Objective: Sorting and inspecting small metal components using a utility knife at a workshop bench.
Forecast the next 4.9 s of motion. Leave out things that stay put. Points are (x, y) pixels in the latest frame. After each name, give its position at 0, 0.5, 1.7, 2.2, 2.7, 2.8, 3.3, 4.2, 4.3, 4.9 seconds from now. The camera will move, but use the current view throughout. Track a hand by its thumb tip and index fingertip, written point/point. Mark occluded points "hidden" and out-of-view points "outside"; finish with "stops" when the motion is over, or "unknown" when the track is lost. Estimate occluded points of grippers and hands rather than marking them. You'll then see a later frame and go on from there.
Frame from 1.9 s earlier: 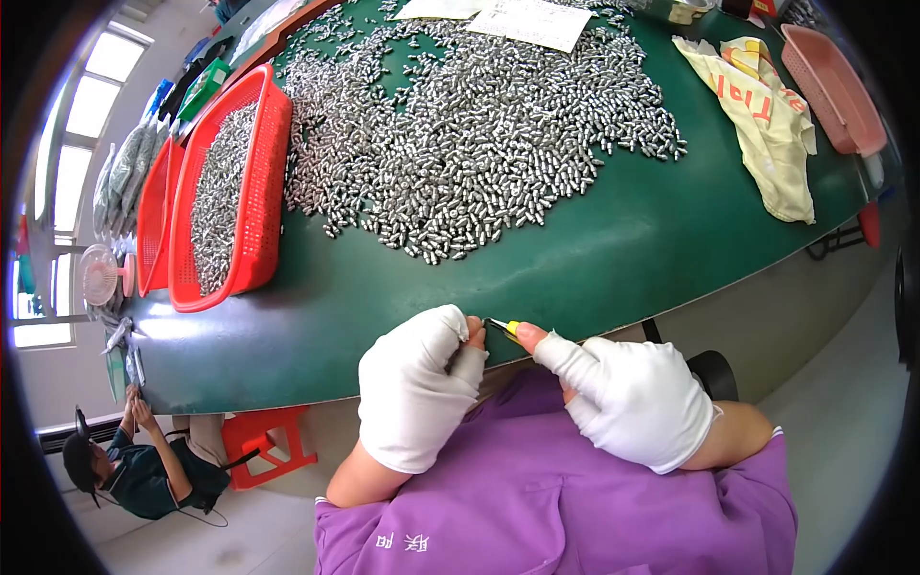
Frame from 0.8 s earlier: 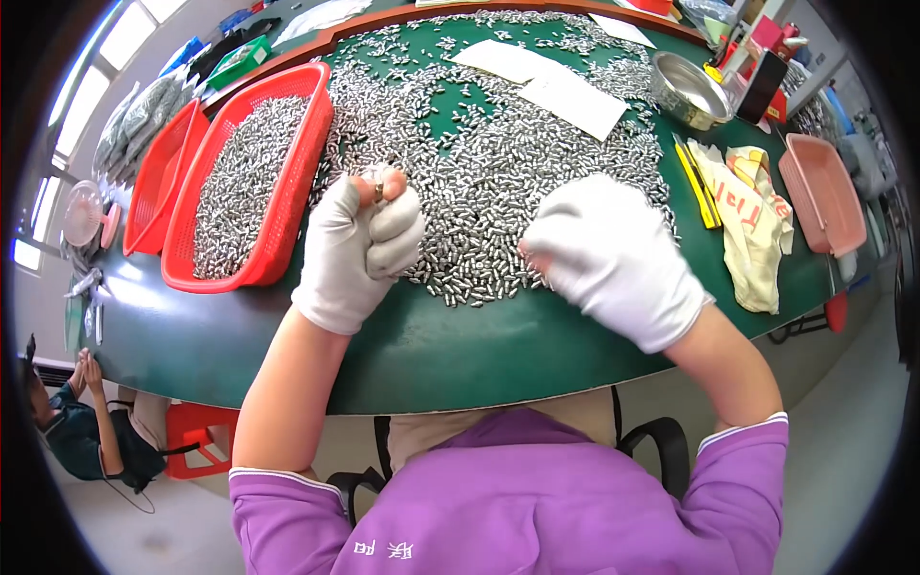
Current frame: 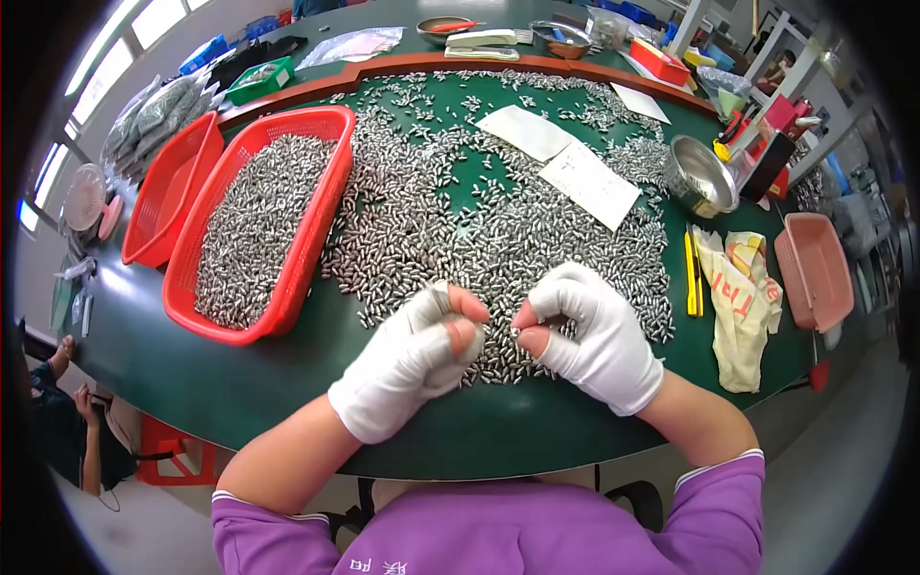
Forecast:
yellow utility knife: (693, 273) (693, 273) (693, 273) (693, 273) (700, 244) (700, 235) (647, 444) (492, 448) (490, 447) (529, 432)
small silver metal component: (515, 332) (498, 351) (482, 331) (453, 306) (433, 402) (436, 404) (454, 401) (467, 435) (466, 435) (461, 427)
left hand: (473, 327)/(480, 313) (496, 358)/(491, 347) (480, 331)/(478, 334) (452, 311)/(446, 301) (437, 410)/(431, 406) (434, 410)/(427, 405) (448, 410)/(445, 398) (452, 441)/(447, 437) (453, 442)/(448, 439) (447, 433)/(441, 426)
right hand: (519, 344)/(520, 328) (501, 363)/(506, 343) (593, 221)/(599, 209) (677, 241)/(693, 240) (687, 248)/(693, 240) (681, 240)/(688, 235) (639, 467)/(636, 404) (526, 501)/(499, 445) (529, 502)/(498, 448) (562, 474)/(542, 418)

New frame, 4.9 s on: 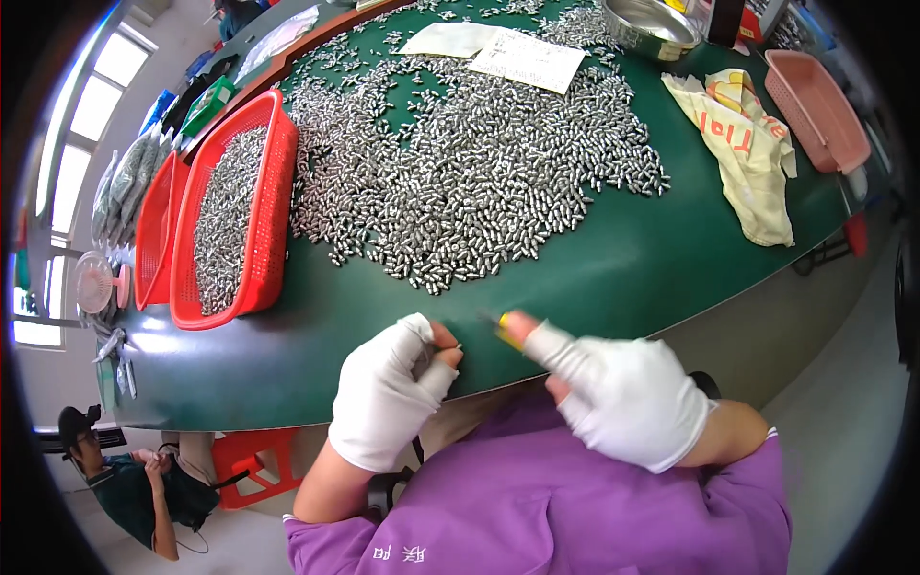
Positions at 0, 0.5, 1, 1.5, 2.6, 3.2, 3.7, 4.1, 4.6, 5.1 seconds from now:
yellow utility knife: (509, 329) (640, 98) (661, 116) stops
small silver metal component: (457, 346) (372, 188) (392, 213) hidden hidden hidden hidden hidden hidden hidden
small silver metal component: hidden hidden hidden hidden hidden hidden hidden hidden (490, 191) (455, 246)
left hand: (444, 356)/(435, 350) (354, 172)/(375, 205) (377, 199)/(392, 209) (437, 241)/(456, 246) (447, 240)/(450, 245) (451, 245)/(455, 248) (453, 250)/(456, 252) (419, 226)/(429, 218) (409, 223)/(431, 222) (449, 244)/(453, 243)
right hand: (577, 375)/(528, 312) (649, 138)/(642, 109) (514, 231)/(514, 218) (469, 234)/(464, 215) (470, 245)/(460, 220) (464, 245)/(462, 226) (470, 225)/(472, 206) (499, 182)/(493, 166) (500, 192)/(501, 179) (454, 256)/(451, 230)

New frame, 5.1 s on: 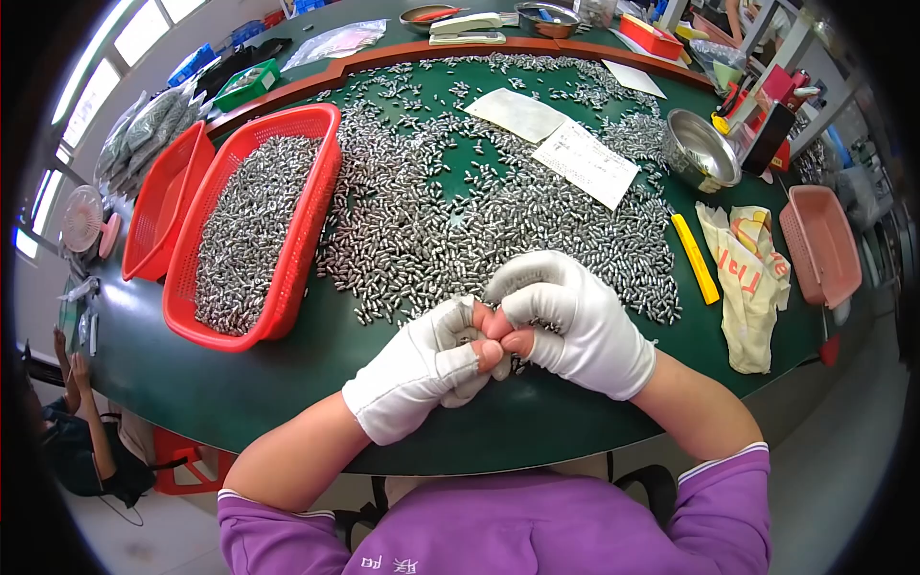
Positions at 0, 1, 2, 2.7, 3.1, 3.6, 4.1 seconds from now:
small silver metal component: hidden (522, 278) (493, 326) hidden hidden hidden hidden
small silver metal component: hidden hidden hidden hidden (522, 286) (500, 346) (492, 330)
left hand: (497, 342)/(495, 336) (472, 310)/(492, 303) (486, 325)/(490, 326) (477, 318)/(486, 309) (477, 318)/(486, 310) (498, 339)/(500, 344) (483, 326)/(494, 335)
right hand: (498, 352)/(499, 326) (534, 284)/(531, 270) (505, 337)/(507, 315) (538, 280)/(541, 266) (529, 294)/(537, 280) (503, 364)/(511, 331) (504, 346)/(509, 318)

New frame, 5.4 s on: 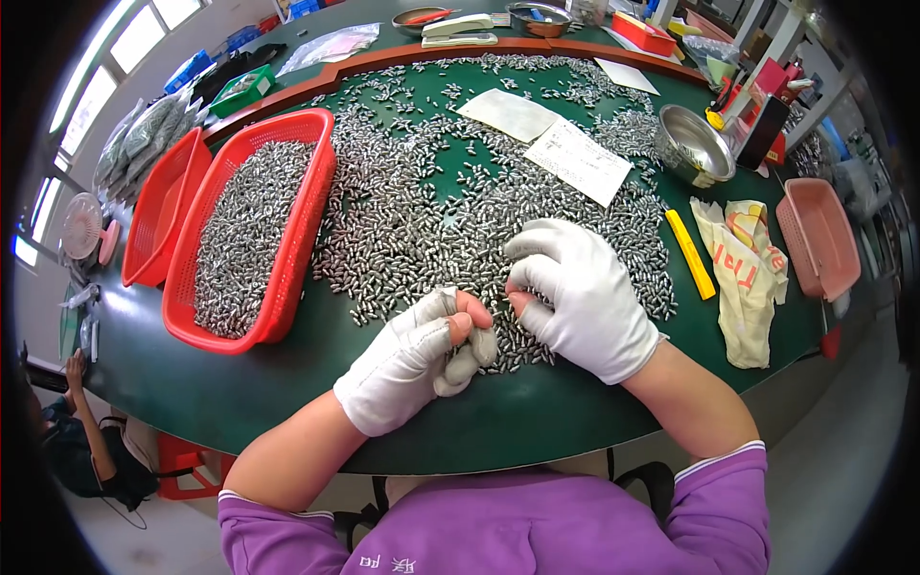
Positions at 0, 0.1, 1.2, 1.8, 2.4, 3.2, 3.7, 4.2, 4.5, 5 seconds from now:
yellow utility knife: (691, 253) (691, 253) (691, 253) (691, 253) (691, 253) (691, 253) (683, 243) (759, 241) (644, 435) (565, 444)
small silver metal component: hidden hidden (491, 318) (493, 338) (482, 326) (457, 308) (479, 352) (473, 385) (478, 376) (480, 404)
left hand: (468, 310)/(484, 319) (466, 307)/(483, 318) (457, 310)/(474, 311) (487, 336)/(488, 333) (472, 323)/(483, 323) (452, 306)/(456, 309) (475, 355)/(474, 348) (465, 396)/(463, 382) (469, 392)/(470, 376) (464, 414)/(472, 395)
right hand: (519, 295)/(526, 283) (520, 296)/(525, 283) (503, 321)/(504, 304) (495, 340)/(490, 318) (497, 334)/(497, 312) (539, 240)/(536, 223) (670, 251)/(681, 233) (744, 261)/(734, 234) (630, 463)/(635, 407) (571, 472)/(577, 417)

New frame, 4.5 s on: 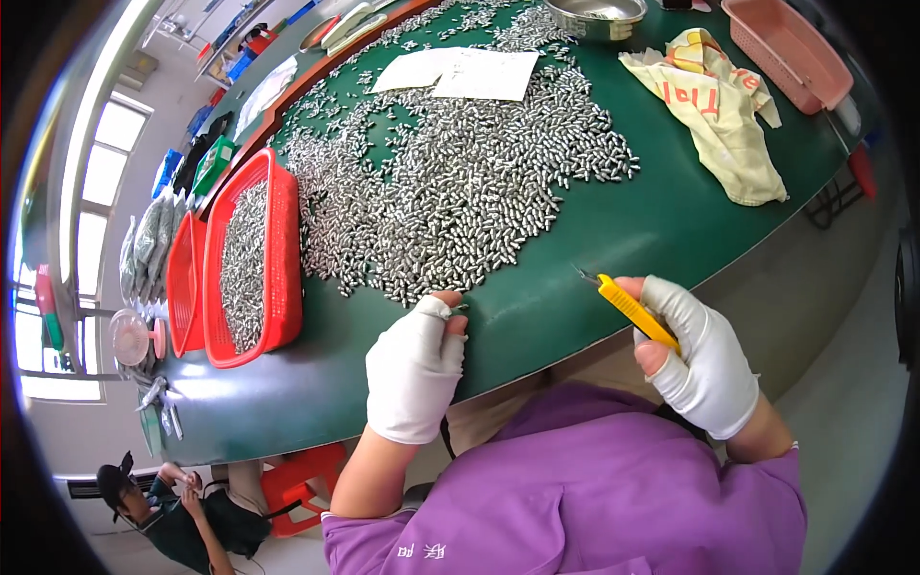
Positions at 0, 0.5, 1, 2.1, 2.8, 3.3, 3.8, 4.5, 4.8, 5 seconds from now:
yellow utility knife: (637, 312) (561, 347) (529, 342) (504, 354) (646, 147) (648, 158) stops
small silver metal component: (461, 306) (472, 332) (466, 326) (480, 349) (442, 334) (443, 307) (388, 238) hidden hidden hidden
small silver metal component: hidden hidden hidden hidden hidden hidden hidden (426, 264) (421, 262) (399, 255)
left hand: (458, 323)/(455, 309) (461, 346)/(460, 325) (462, 336)/(458, 326) (471, 356)/(462, 352) (435, 331)/(438, 328) (425, 293)/(447, 306) (371, 229)/(411, 237) (414, 262)/(441, 273) (407, 258)/(434, 267) (386, 253)/(413, 256)
right hand: (631, 349)/(621, 285) (584, 377)/(563, 314) (574, 383)/(537, 320) (558, 400)/(519, 335) (664, 186)/(648, 135) (467, 313)/(456, 289) (423, 238)/(417, 218) (435, 256)/(419, 246) (457, 247)/(423, 242) (456, 232)/(432, 224)

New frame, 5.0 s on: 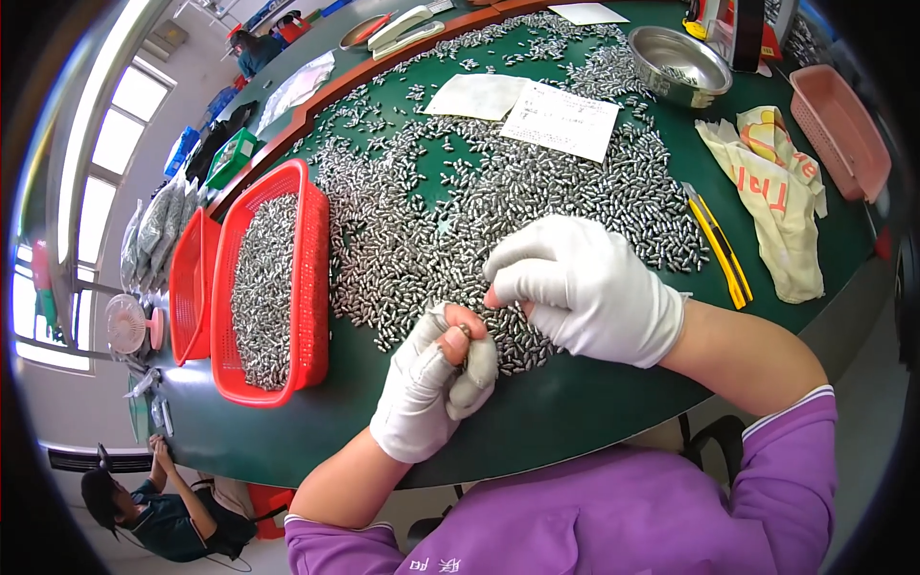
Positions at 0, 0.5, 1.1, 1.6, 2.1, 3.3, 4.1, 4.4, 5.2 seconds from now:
small silver metal component: hidden hidden (492, 334) (480, 336) (491, 343) (490, 337) (471, 301) (484, 318) (470, 318)
left hand: (453, 328)/(479, 330) (432, 319)/(460, 304) (478, 343)/(493, 338) (472, 337)/(493, 339) (478, 340)/(486, 343) (478, 334)/(489, 339) (449, 303)/(476, 308) (468, 319)/(500, 319) (459, 319)/(481, 319)
right hand: (526, 306)/(507, 299) (521, 339)/(509, 318) (503, 334)/(503, 314) (501, 337)/(499, 315) (505, 340)/(495, 322) (502, 337)/(499, 317) (513, 356)/(491, 353) (562, 542)/(553, 531) (645, 456)/(635, 458)

